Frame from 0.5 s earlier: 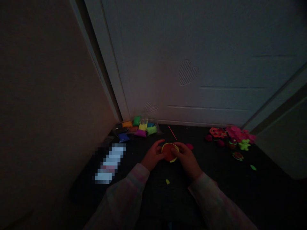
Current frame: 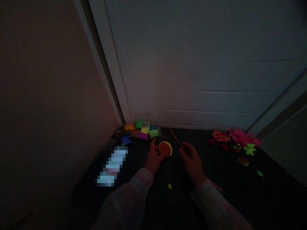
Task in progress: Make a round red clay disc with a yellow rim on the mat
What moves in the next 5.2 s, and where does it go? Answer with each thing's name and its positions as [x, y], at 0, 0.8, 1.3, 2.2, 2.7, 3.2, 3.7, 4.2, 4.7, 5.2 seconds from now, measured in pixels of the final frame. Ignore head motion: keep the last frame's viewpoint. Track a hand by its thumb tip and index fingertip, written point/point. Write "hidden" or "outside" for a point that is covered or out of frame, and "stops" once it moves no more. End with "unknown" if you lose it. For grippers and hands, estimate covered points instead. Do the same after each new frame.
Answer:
left hand: [166, 152]/[155, 138] [161, 157]/[153, 142] [163, 171]/[163, 161] [159, 170]/[160, 165] [158, 169]/[160, 166] [158, 169]/[160, 165] [155, 168]/[158, 164] [155, 156]/[156, 152] [163, 151]/[165, 148] [163, 148]/[164, 148]
right hand: [180, 148]/[181, 143] [170, 188]/[167, 187] [175, 178]/[168, 176] [176, 190]/[172, 180] [173, 205]/[168, 180] [170, 206]/[166, 181] [171, 210]/[164, 183] [173, 200]/[166, 180] [173, 158]/[171, 155] [166, 148]/[166, 149]

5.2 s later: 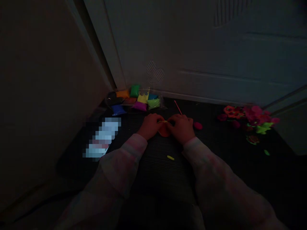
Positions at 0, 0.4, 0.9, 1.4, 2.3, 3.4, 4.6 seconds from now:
left hand: [163, 122]/[164, 122] [163, 122]/[164, 122] [161, 122]/[162, 121] [160, 124]/[162, 120] [159, 125]/[160, 120] [159, 124]/[160, 120] [159, 129]/[161, 120]
right hand: [167, 122]/[167, 123] [168, 123]/[169, 124] [170, 124]/[171, 126] [170, 124]/[173, 126] [158, 133]/[159, 129] stops

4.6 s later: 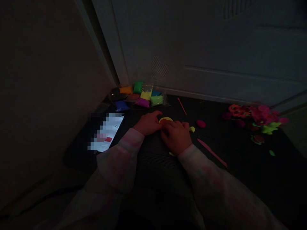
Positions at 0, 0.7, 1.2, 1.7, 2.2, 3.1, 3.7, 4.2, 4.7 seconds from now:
left hand: [162, 126]/[163, 117] [163, 124]/[163, 114] [158, 131]/[161, 127] [160, 131]/[161, 129] [161, 132]/[161, 130] [160, 131]/[161, 128] [161, 132]/[163, 130] [160, 129]/[162, 128] [163, 125]/[167, 118]
right hand: [163, 130]/[162, 126] [162, 131]/[161, 127] [169, 131]/[169, 132] [170, 133]/[169, 132] [175, 129]/[176, 131] [173, 125]/[175, 126] [172, 123]/[174, 125] [180, 118]/[180, 118] [168, 174]/[166, 155]

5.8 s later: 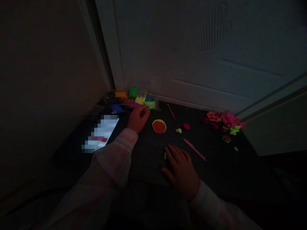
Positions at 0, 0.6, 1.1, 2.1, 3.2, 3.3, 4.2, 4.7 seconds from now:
small yellow clay roll: [166, 155] [161, 155] [162, 156] [163, 157] [167, 149] [168, 149] [166, 149] [164, 152]
left hand: [149, 111]/[149, 108] [149, 111]/[150, 109] [149, 112]/[150, 109] [149, 111]/[150, 109] [149, 111]/[150, 109] [149, 112]/[150, 110] [149, 113]/[151, 110] [154, 122]/[156, 121]
right hand: [162, 167]/[164, 150] [155, 173]/[157, 153] [157, 169]/[160, 151] [160, 171]/[160, 152] [163, 165]/[164, 149] [164, 163]/[167, 147] [164, 164]/[166, 148] [167, 161]/[164, 151]

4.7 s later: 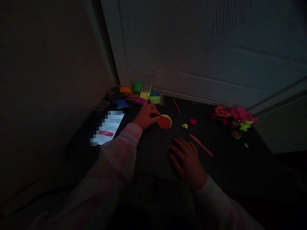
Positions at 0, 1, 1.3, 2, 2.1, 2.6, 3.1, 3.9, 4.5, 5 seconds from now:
left hand: [159, 117]/[161, 116] [159, 126]/[160, 125] [159, 126]/[160, 126] [159, 127]/[160, 125] [159, 127]/[160, 126] [160, 128]/[160, 125] [161, 119]/[160, 117] [168, 150]/[169, 149] [149, 129]/[154, 127] [139, 123]/[140, 122]

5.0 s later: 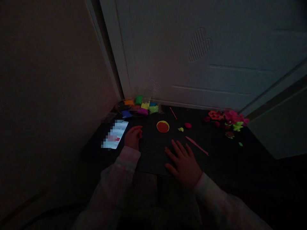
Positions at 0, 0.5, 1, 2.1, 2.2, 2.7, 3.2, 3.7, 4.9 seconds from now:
left hand: [141, 129]/[142, 127] [141, 129]/[141, 128] [142, 130]/[142, 128] [141, 130]/[142, 128] [142, 130]/[143, 128] [142, 130]/[143, 128] [142, 130]/[143, 128] [142, 130]/[144, 128] [164, 148]/[165, 147]
right hand: [166, 165]/[164, 149] [167, 164]/[165, 149] [165, 169]/[161, 152] [156, 143]/[160, 146] [157, 141]/[162, 144] [155, 142]/[160, 145] [154, 144]/[159, 146] [155, 143]/[160, 145] [169, 150]/[169, 151]

